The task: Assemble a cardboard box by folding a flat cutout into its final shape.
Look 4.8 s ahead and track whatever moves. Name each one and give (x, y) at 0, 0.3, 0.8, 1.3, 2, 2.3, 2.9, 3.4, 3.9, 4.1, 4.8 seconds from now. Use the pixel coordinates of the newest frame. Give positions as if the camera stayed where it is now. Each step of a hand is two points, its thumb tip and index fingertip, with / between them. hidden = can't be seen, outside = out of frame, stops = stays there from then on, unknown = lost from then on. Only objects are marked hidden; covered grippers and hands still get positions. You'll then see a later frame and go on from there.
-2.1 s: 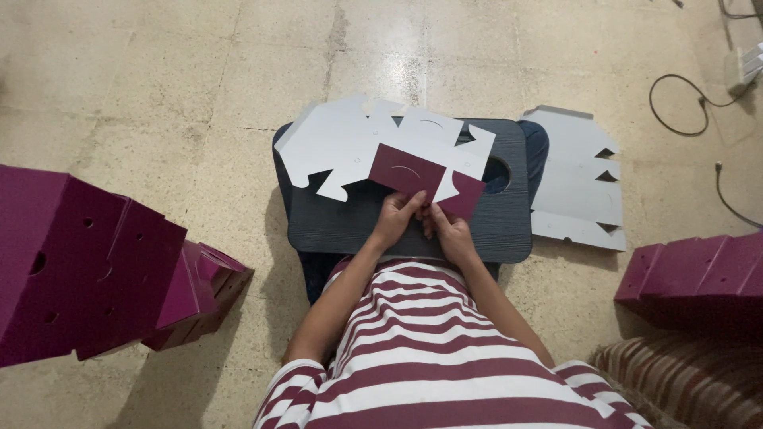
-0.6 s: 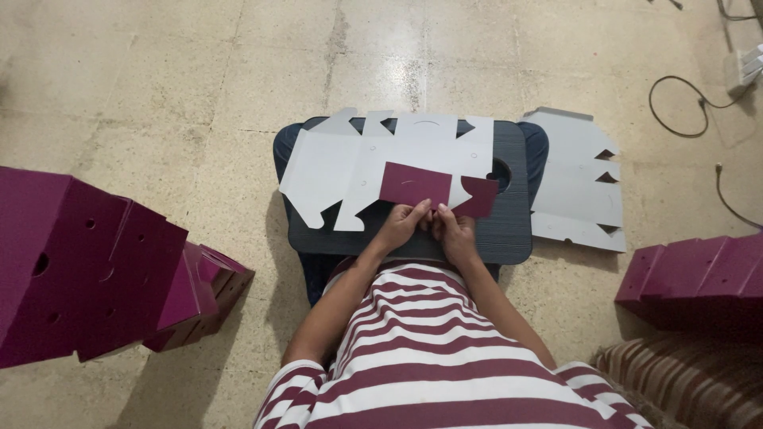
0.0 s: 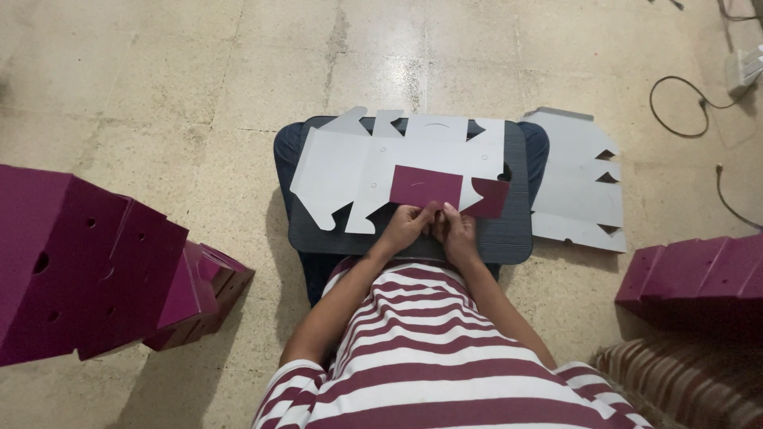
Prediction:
maroon and white cardboard box cutout: (404, 158) (403, 156) (412, 159) (413, 159) (423, 161) (426, 162) (432, 165) (443, 163) stops
left hand: (437, 205)/(434, 229) (429, 197)/(431, 224) (429, 198)/(431, 223) (429, 198)/(429, 226) (426, 194)/(429, 215) (429, 194)/(430, 217) (439, 204)/(432, 221) (427, 214)/(431, 219) (421, 194)/(430, 210) (421, 195)/(429, 207) (432, 199)/(429, 219)
right hand: (449, 203)/(441, 224) (443, 201)/(435, 224) (449, 201)/(439, 224) (445, 201)/(431, 223) (447, 200)/(433, 221) (450, 200)/(438, 218) (445, 203)/(434, 215) (454, 206)/(439, 227) (460, 198)/(449, 210) (451, 200)/(445, 216) (436, 206)/(433, 222)

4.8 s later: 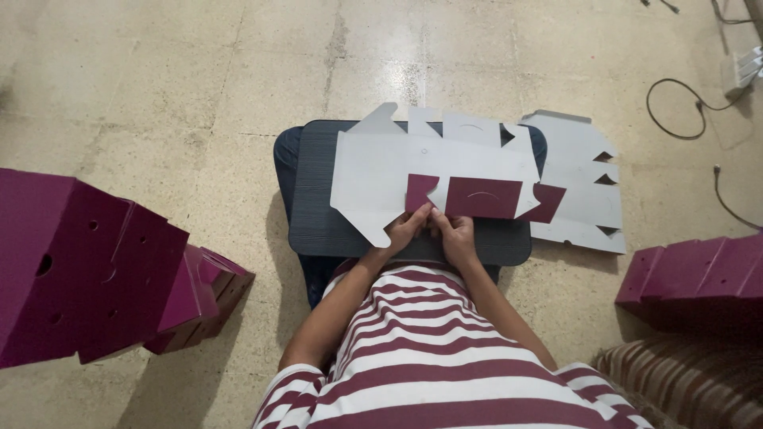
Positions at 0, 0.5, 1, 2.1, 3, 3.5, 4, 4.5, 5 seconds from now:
maroon and white cardboard box cutout: (447, 168) (454, 169) (449, 168) (461, 161) stops
left hand: (431, 203)/(428, 223) (421, 192)/(423, 221) (417, 191)/(416, 226) (424, 189)/(434, 192) (421, 208)/(432, 200) (411, 193)/(417, 203) (407, 191)/(414, 209) (389, 185)/(403, 202) (370, 183)/(390, 197)
right hand: (434, 210)/(431, 225) (441, 207)/(434, 219) (437, 206)/(429, 215) (448, 198)/(437, 206) (451, 199)/(442, 206) (449, 198)/(439, 204) stops

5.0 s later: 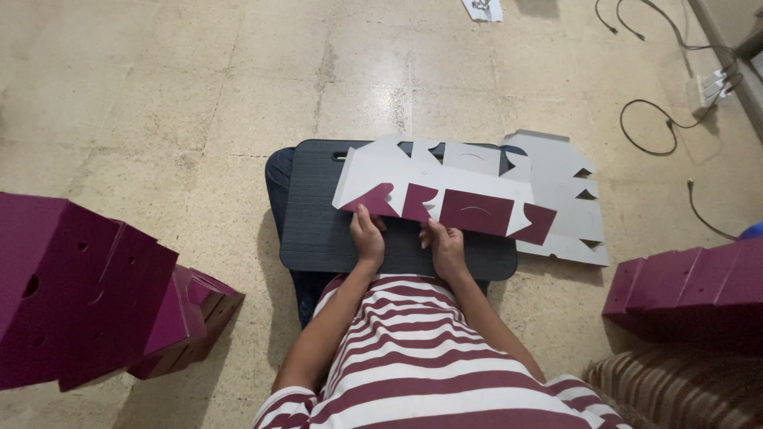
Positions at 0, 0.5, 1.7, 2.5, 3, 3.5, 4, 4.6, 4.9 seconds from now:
maroon and white cardboard box cutout: (444, 182) (442, 182) (444, 181) (443, 180) (426, 187) (390, 179) (408, 195) (436, 205) (458, 207)
left hand: (357, 205)/(377, 218) (351, 204)/(376, 217) (344, 206)/(363, 222) (334, 205)/(362, 216) (370, 206)/(381, 218) (321, 191)/(334, 177) (337, 140)/(354, 137) (349, 192)/(386, 188) (364, 209)/(395, 207)
right hand: (430, 220)/(422, 226) (431, 220)/(422, 226) (434, 219)/(424, 224) (433, 217)/(424, 222) (409, 232)/(408, 236) (413, 221)/(420, 216) (420, 231)/(433, 220) (401, 241)/(421, 221) (399, 234)/(418, 216)

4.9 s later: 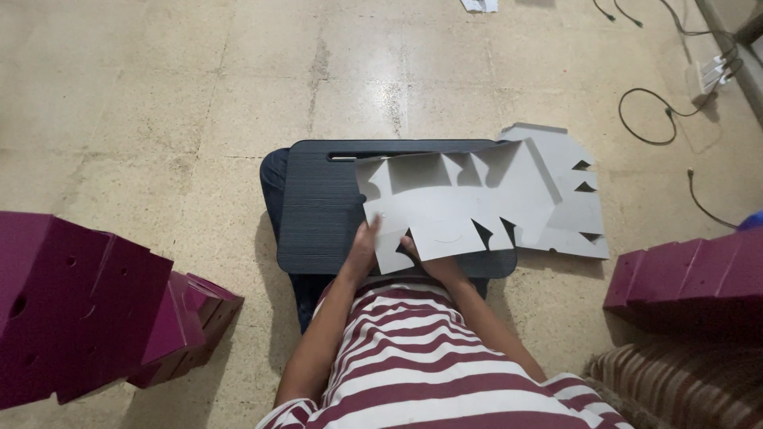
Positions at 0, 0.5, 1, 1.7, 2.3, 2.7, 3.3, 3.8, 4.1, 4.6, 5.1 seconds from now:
maroon and white cardboard box cutout: (455, 206) (456, 206) (459, 198) (457, 200) (462, 201) (450, 197) (457, 192) (447, 197) (444, 198) stops
left hand: (360, 211)/(391, 208) (384, 218)/(392, 228) (383, 216)/(404, 235) (396, 218)/(399, 243) (393, 216)/(392, 247) (373, 210)/(369, 239) (369, 212)/(382, 240) (401, 225)/(396, 241) (396, 229)/(394, 246) (391, 221)/(398, 239) (392, 218)/(399, 236)
right hand: (396, 235)/(416, 216) (401, 232)/(414, 225) (416, 224)/(413, 247) (410, 218)/(405, 244) (407, 219)/(404, 241) (404, 227)/(402, 232) (417, 215)/(415, 231) (405, 222)/(404, 241) (405, 223)/(403, 242) (413, 219)/(407, 235) (407, 223)/(404, 242)

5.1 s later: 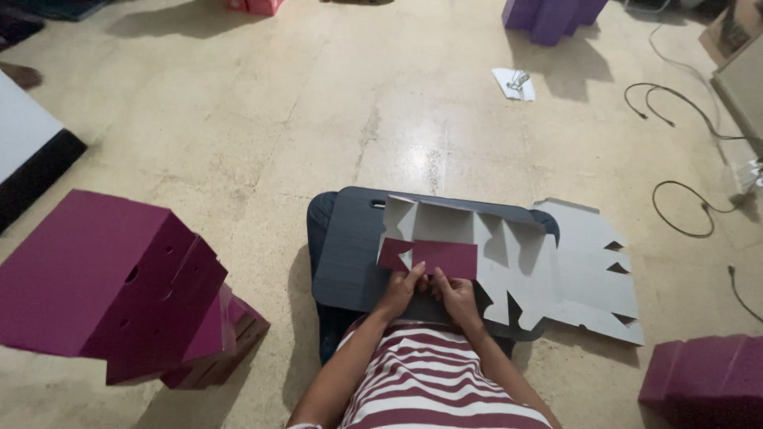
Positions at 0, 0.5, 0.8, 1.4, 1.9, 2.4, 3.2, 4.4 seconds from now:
maroon and white cardboard box cutout: (470, 253) (467, 251) (465, 252) (456, 252) (452, 249) (450, 249) (427, 238) (426, 243)
left hand: (424, 262)/(428, 280) (418, 258)/(429, 279) (421, 259)/(430, 284) (432, 269)/(435, 286) (422, 259)/(428, 281) (430, 270)/(437, 267) (411, 258)/(417, 257) (433, 270)/(434, 275)
right hand: (437, 270)/(432, 288) (448, 267)/(436, 284) (443, 268)/(434, 283) (446, 266)/(436, 280) (448, 262)/(438, 280) (450, 263)/(437, 276) (446, 276)/(434, 272) (439, 266)/(436, 278)

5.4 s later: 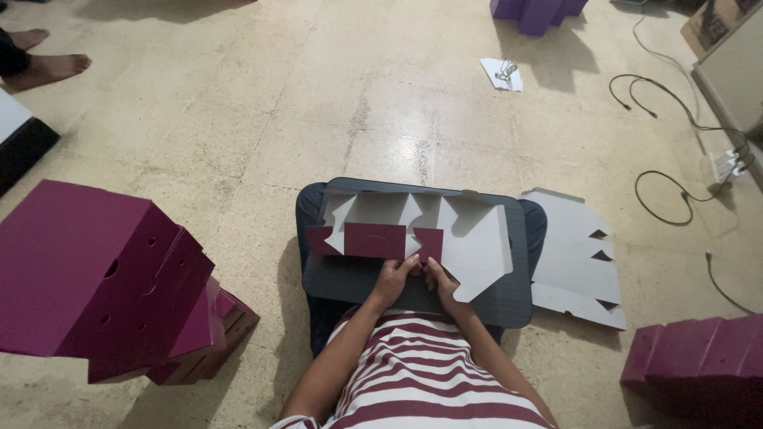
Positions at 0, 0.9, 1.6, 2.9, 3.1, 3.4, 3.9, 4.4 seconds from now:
maroon and white cardboard box cutout: (410, 234) (407, 233) (408, 234) (412, 232) (408, 230) (399, 230) stops
left hand: (417, 257)/(422, 267) (416, 254)/(420, 270) (417, 256)/(420, 268) (449, 266)/(453, 270) (441, 264)/(442, 272) (434, 261)/(434, 270) (438, 258)/(440, 276) (439, 260)/(437, 281)
right hand: (431, 252)/(426, 266) (429, 255)/(421, 268) (450, 267)/(439, 276) (460, 261)/(451, 276) (454, 265)/(447, 278) (455, 263)/(446, 276) (453, 266)/(445, 279) (456, 260)/(448, 276)

